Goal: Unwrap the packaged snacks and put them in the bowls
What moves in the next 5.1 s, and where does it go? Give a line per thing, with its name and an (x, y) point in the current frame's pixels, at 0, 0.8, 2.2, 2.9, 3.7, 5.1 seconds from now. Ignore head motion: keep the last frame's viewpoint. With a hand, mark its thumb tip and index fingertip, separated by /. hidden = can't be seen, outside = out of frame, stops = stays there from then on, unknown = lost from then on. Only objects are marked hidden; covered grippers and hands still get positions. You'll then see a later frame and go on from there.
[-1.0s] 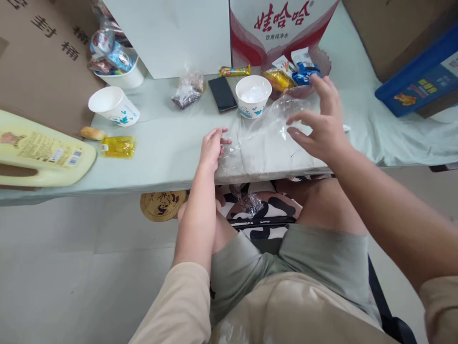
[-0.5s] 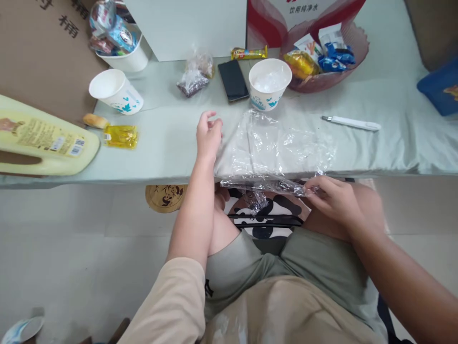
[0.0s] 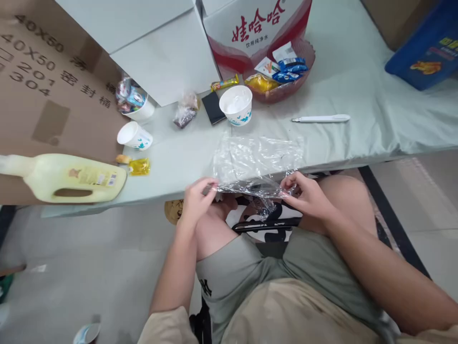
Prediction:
clear plastic wrap sheet: (258, 165) (254, 169) (246, 166) (253, 165) (243, 176) (237, 161)
left hand: (216, 187)/(220, 185) (204, 160)/(203, 168) (209, 155)/(203, 152) (218, 159)/(213, 151) (224, 173)/(218, 155) (224, 155)/(222, 155)
right hand: (281, 193)/(289, 190) (288, 180)/(291, 174) (284, 175)/(289, 153) (289, 175)/(288, 160) (254, 173)/(247, 146) (248, 155)/(239, 149)

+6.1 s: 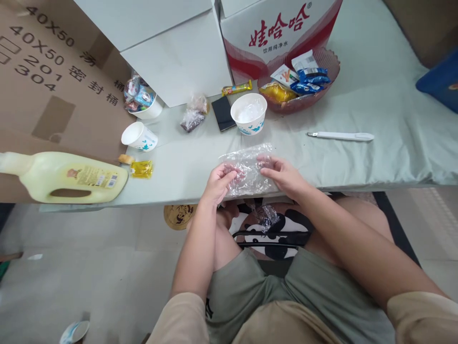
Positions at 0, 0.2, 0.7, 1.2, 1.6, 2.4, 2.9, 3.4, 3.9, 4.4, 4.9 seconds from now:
clear plastic wrap sheet: (248, 172) (251, 173) (253, 179) (255, 170) (254, 169) (225, 110) (241, 111) (253, 111) stops
left hand: (240, 172)/(236, 170) (240, 169)/(238, 168) (231, 171)/(231, 175) (244, 169)/(237, 164) (253, 169)/(253, 167) (225, 116)/(219, 117) (253, 119)/(254, 115) unknown
right hand: (258, 169)/(257, 160) (257, 171)/(261, 172) (271, 165)/(267, 174) (268, 165)/(270, 164) (259, 172)/(263, 158) (266, 166)/(257, 168) (271, 160)/(261, 161) (267, 162)/(257, 163) (251, 217)/(250, 219) (261, 308)/(261, 307) (268, 320)/(261, 308)

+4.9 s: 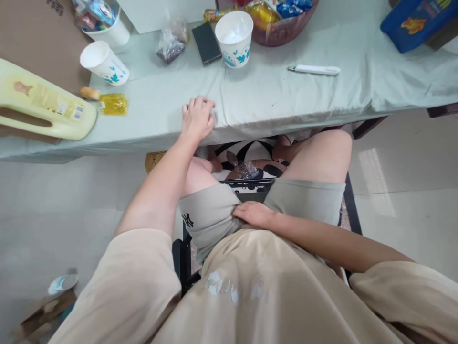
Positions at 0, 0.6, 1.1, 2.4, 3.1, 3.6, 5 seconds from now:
clear plastic wrap sheet: (170, 47) (170, 47) (170, 47) (170, 47) (174, 55) (239, 86) (234, 76)
dark brown snack packet: (171, 52) (171, 52) (171, 52) (171, 52) (174, 57) (239, 88) (234, 78)
left hand: (215, 113)/(214, 110) (211, 155)/(213, 153) (206, 156)/(209, 155) (179, 75)/(177, 66) (175, 70)/(171, 56) (228, 103)/(238, 90) (238, 97)/(238, 99)
right hand: (240, 226)/(235, 220) (231, 224)/(237, 219) (224, 192)/(231, 193) (224, 104)/(223, 108) (221, 115)/(220, 120) (240, 84)/(242, 69) (282, 55)/(279, 59)

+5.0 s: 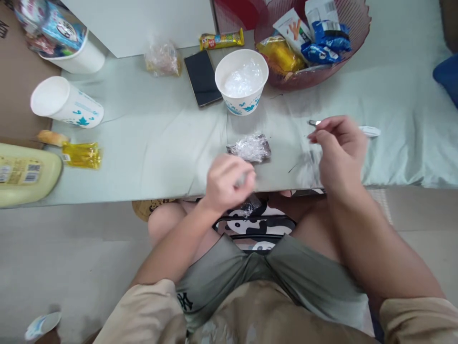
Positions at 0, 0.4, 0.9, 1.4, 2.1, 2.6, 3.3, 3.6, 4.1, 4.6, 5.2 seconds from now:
clear plastic wrap sheet: (250, 147) (254, 161) (244, 144) (248, 151) (228, 145) (238, 153) (238, 155) (233, 158) (234, 160) (240, 158) (246, 166)
dark brown snack packet: (250, 150) (252, 162) (242, 148) (246, 151) (228, 146) (249, 156) (247, 154) (242, 157) (244, 157) (248, 157) (255, 166)
white utility knife: (345, 127) (344, 135) (311, 144) (270, 156) (298, 145) (303, 145) stops
left hand: (255, 178)/(254, 176) (240, 174)/(246, 156) (234, 162)/(236, 140) (238, 164)/(250, 155) (222, 158)/(220, 140) (219, 149)/(218, 143) (209, 149)/(207, 148) (197, 142)/(196, 146) (218, 154)/(209, 147) (228, 167)/(223, 162) (238, 198)/(244, 150)
right hand: (321, 131)/(315, 131) (336, 142)/(333, 133) (308, 147)/(300, 144) (269, 158)/(259, 153) (294, 148)/(289, 143) (267, 164)/(266, 164) (273, 159)/(269, 158) (276, 172)/(273, 176) (271, 167)/(261, 152) (263, 172)/(255, 157) (261, 173)/(254, 152)

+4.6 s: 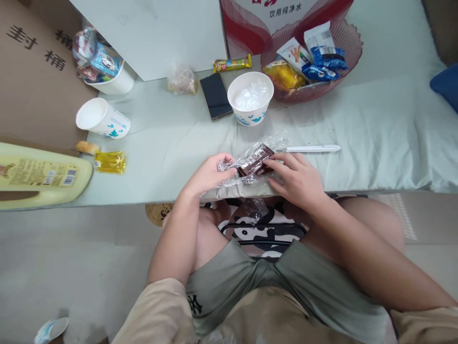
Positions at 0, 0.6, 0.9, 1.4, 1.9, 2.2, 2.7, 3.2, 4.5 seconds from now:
clear plastic wrap sheet: (249, 162) (255, 170) (252, 172) (261, 160) (262, 158) (250, 152) (238, 174) (248, 186) (325, 59)
dark brown snack packet: (256, 161) (263, 170) (267, 169) (306, 136) (297, 44) stops
left hand: (238, 171)/(234, 167) (248, 199)/(253, 156) (242, 190)/(255, 156) (231, 175)/(242, 150) (233, 173)/(241, 146) (228, 163)/(231, 141) (195, 138)/(189, 135) (207, 174)/(202, 177) (225, 176)/(228, 173)
right hand: (270, 176)/(262, 162) (269, 176)/(262, 157) (269, 175)/(262, 159) (291, 146)/(296, 144) (327, 32)/(312, 53) (278, 186)/(273, 171) (289, 198)/(282, 197) (292, 205)/(282, 201) (342, 214)/(346, 220)

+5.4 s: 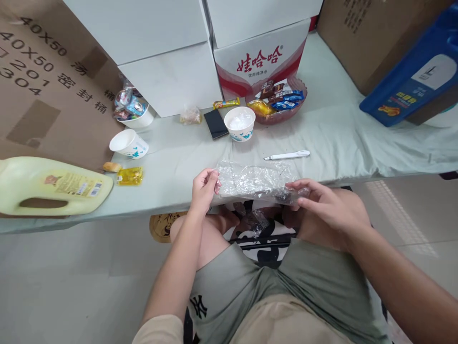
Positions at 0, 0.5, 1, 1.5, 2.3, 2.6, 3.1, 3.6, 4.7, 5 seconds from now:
clear plastic wrap sheet: (254, 183) (254, 186) (246, 182) (250, 185) (255, 185) (248, 188) (249, 194) (254, 197) (245, 197) (250, 191)
left hand: (219, 169)/(219, 177) (216, 169)/(215, 178) (218, 161)/(215, 159) (230, 165)/(222, 156) (250, 187)/(248, 188) (239, 184)/(239, 182) (240, 189)/(241, 181) (238, 190)/(238, 188) (234, 198)/(230, 182) (238, 188)/(243, 182)
right hand: (294, 199)/(290, 190) (289, 178)/(291, 175) (284, 190)/(272, 174) (276, 188)/(275, 175) (261, 185)/(261, 183) (260, 182)/(257, 178) (257, 188)/(253, 175) (264, 186)/(260, 189) (258, 198)/(256, 169) (256, 186)/(262, 188)

